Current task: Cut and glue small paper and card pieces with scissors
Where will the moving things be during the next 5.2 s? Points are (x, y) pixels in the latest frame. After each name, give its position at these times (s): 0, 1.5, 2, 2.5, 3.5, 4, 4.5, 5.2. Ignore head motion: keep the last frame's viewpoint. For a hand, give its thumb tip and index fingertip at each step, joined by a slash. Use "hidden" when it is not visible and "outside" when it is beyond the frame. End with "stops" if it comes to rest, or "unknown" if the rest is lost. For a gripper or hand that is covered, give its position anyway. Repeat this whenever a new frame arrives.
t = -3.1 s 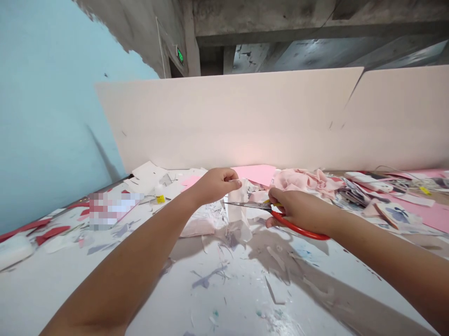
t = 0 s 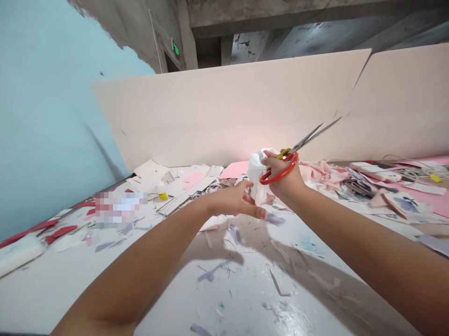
red and yellow handled scissors: (291, 154) (301, 194) (306, 194) (320, 171) (317, 174) (314, 201) (304, 207) (296, 208)
white tissue paper sheet: (260, 177) (289, 179) (312, 180) stops
flattened green and white carton: (193, 189) (204, 179) (218, 157) (251, 157) (260, 177) (259, 178) (264, 179) (264, 179)
left hand: (261, 215)/(254, 184) (193, 199)/(190, 195) (199, 172)/(202, 171) (230, 172)/(233, 167) (254, 202)/(252, 197) (244, 200)/(245, 194) (240, 197)/(241, 195) (239, 196)/(241, 198)
right hand: (263, 160)/(276, 152) (302, 198)/(295, 188) (307, 196)/(298, 186) (303, 169)/(308, 170) (301, 171)/(310, 169) (304, 201)/(318, 213) (290, 209)/(303, 215) (287, 215)/(296, 216)

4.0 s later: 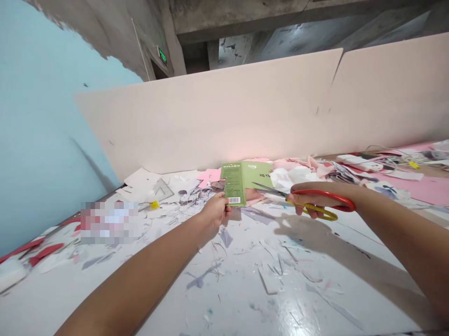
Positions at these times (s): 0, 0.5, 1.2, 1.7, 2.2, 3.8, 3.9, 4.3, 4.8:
red and yellow handled scissors: (296, 198) (287, 204) (279, 206) (272, 200) (266, 197) (258, 199) stops
left hand: (232, 201)/(233, 195) (229, 199)/(230, 197) (227, 199)/(230, 200) (224, 195)/(229, 200) (232, 200)/(232, 201) (229, 202)/(230, 203) stops
right hand: (286, 199)/(300, 209) (274, 207)/(287, 212) (271, 214)/(280, 214) (263, 206)/(274, 209) (257, 203)/(268, 206) (250, 203)/(264, 205) unknown

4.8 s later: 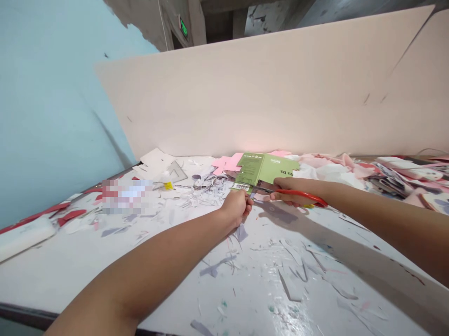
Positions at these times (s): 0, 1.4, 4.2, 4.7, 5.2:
red and yellow handled scissors: (280, 193) (289, 195) (319, 212) stops
flattened green and white carton: (263, 170) (270, 173) (303, 179) (336, 122) (326, 122)
left hand: (248, 195)/(248, 197) (252, 198)/(249, 200) (258, 192)/(262, 197) (275, 191)/(269, 198) (276, 188)/(271, 196)
right hand: (270, 197)/(283, 196) (276, 198)/(285, 195) (311, 211)/(314, 213) unknown

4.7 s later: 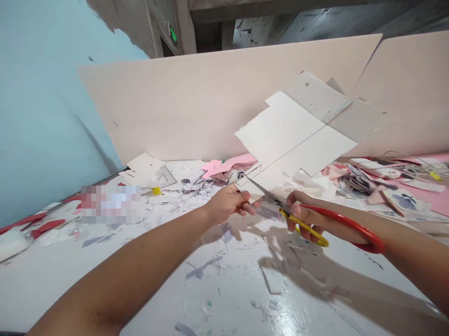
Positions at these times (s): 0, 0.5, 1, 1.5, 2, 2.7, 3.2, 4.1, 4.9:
red and yellow handled scissors: (295, 209) (296, 208) (291, 207) (289, 208) (284, 206) (285, 207) (288, 208) (283, 208) (278, 204)
flattened green and white carton: (303, 131) (296, 130) (280, 139) (286, 136) (282, 129) (280, 135) (283, 139) (281, 138) (291, 136)
left hand: (256, 192)/(252, 199) (257, 189)/(253, 197) (255, 190)/(251, 204) (253, 191)/(246, 208) (253, 190)/(245, 207) (253, 191)/(245, 206) (251, 186)/(246, 199) (254, 193)/(247, 209) (256, 190)/(254, 200)

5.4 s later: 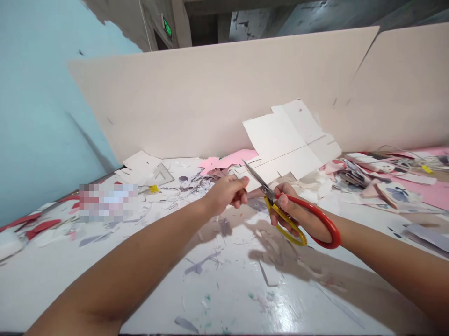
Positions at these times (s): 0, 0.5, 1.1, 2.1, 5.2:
red and yellow handled scissors: (281, 202) (281, 204) hidden (286, 215) hidden
flattened green and white carton: (289, 142) (267, 149) (235, 160) (219, 169) (208, 161)
left hand: (248, 178)/(246, 188) (226, 168)/(222, 177) (232, 175)/(233, 182) (248, 190)/(249, 195) (253, 188)/(256, 196)

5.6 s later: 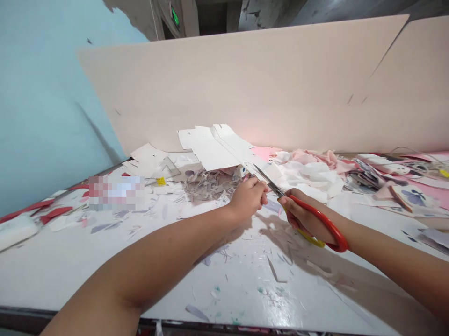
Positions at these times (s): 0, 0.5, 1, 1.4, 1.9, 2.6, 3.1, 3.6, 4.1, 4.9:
red and yellow handled scissors: (291, 203) (291, 202) (289, 202) (289, 201) (300, 203) (294, 190) (285, 193) (296, 191) (295, 196) (321, 179)
flattened green and white carton: (217, 147) (217, 147) (217, 147) (217, 146) (226, 163) (239, 172) (242, 169) (239, 174) (234, 175) (235, 172)
small white card piece: hidden hidden hidden hidden hidden hidden hidden hidden (281, 208) (302, 192)
left hand: (265, 184)/(266, 191) (263, 183)/(264, 191) (265, 183)/(265, 190) (264, 183)/(265, 190) (247, 181)/(247, 181) (264, 194)/(267, 206) (262, 192)/(261, 198) (266, 197)/(268, 207) (272, 201)/(274, 213) (265, 191)/(259, 205)
right hand: (277, 196)/(291, 211) (276, 196)/(290, 210) (276, 196)/(292, 213) (276, 199)/(290, 210) (290, 197)/(304, 216) (273, 198)/(289, 194) (274, 202)/(283, 187) (278, 204)/(292, 192) (278, 205)/(291, 204) (298, 190)/(314, 204)

